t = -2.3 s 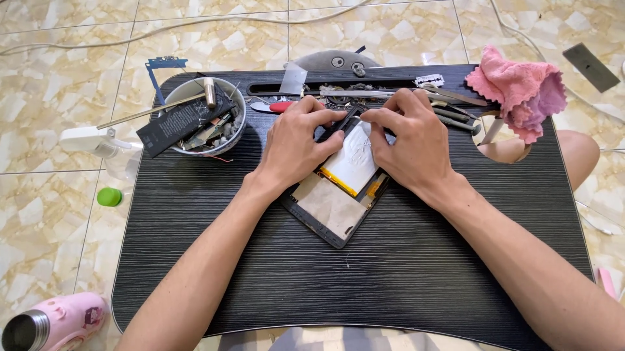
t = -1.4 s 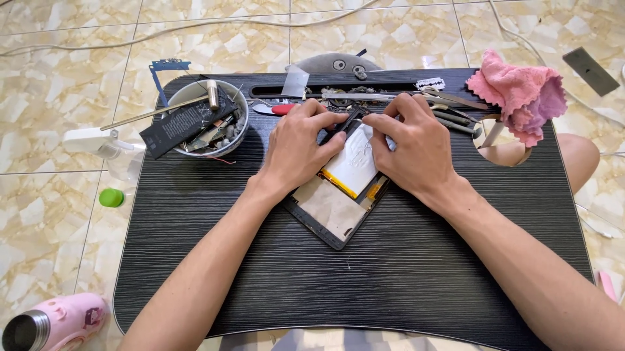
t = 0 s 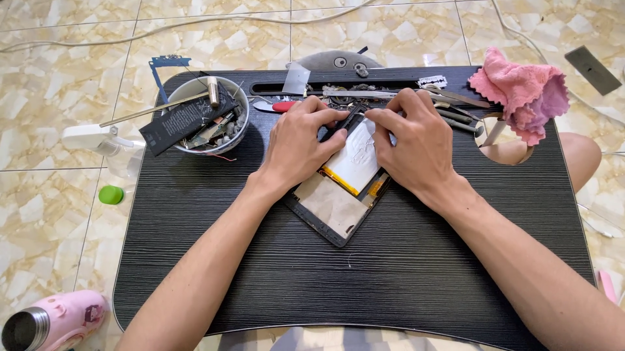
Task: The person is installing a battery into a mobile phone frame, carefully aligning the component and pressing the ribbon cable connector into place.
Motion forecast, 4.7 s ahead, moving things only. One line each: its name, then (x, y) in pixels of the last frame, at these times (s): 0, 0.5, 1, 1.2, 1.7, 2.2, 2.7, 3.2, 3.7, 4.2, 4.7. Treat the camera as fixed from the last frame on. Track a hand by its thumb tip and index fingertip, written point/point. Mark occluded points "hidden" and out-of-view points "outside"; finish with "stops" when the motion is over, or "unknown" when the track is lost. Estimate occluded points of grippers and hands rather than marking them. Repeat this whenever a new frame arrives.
black phone frame with silver battery: (348, 176) (348, 176) (349, 167) (348, 167) (349, 166) (348, 163) (348, 163) (347, 163) (351, 158) stops
left hand: (342, 135)/(346, 120) (342, 135)/(346, 120) (339, 142)/(342, 122) (336, 137)/(339, 123) (335, 139)/(340, 123) (328, 143)/(332, 131) (329, 142)/(331, 131) (330, 143)/(331, 131) (334, 136)/(341, 123) stops
right hand: (382, 118)/(370, 118) (374, 127)/(362, 123) (380, 119)/(372, 114) (379, 119)/(370, 116) (375, 120)/(366, 119) (380, 120)/(375, 114) (379, 123)/(374, 115) (379, 122)/(374, 115) (381, 120)/(370, 119) (376, 123)/(367, 123) (374, 125)/(364, 124)

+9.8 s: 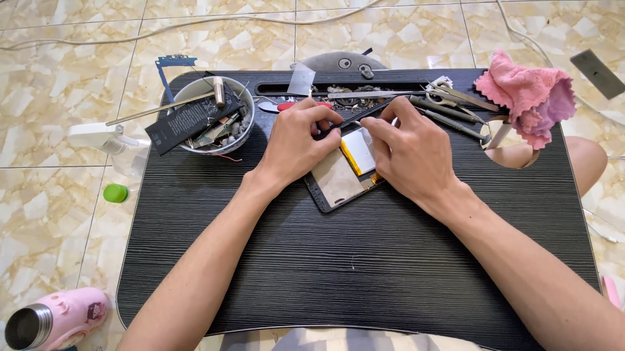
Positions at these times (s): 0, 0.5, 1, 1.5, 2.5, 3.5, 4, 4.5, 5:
right hand: (377, 127)/(363, 126) (378, 128)/(365, 128) (374, 128)/(361, 127) (374, 128)/(360, 127) (369, 130)/(358, 130) stops

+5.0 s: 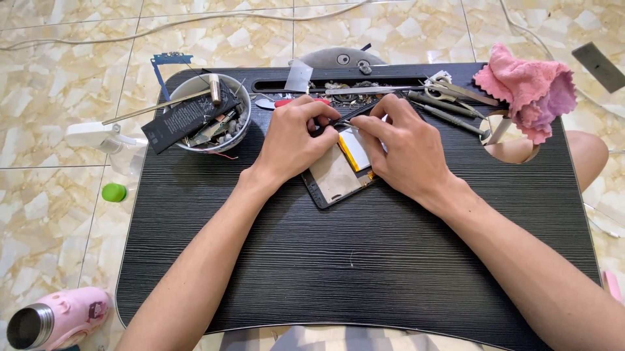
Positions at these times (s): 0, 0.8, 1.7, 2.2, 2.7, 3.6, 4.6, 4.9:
left hand: (331, 132)/(340, 119) (338, 126)/(343, 113) (333, 109)/(329, 108) (330, 114)/(332, 115) (323, 115)/(333, 112) (330, 126)/(333, 121) stops
right hand: (363, 126)/(356, 128) (367, 120)/(356, 123) (367, 127)/(358, 120) (375, 125)/(374, 124) (363, 133)/(363, 132) (364, 137)/(354, 136) (368, 133)/(359, 135) (364, 137)/(354, 138)

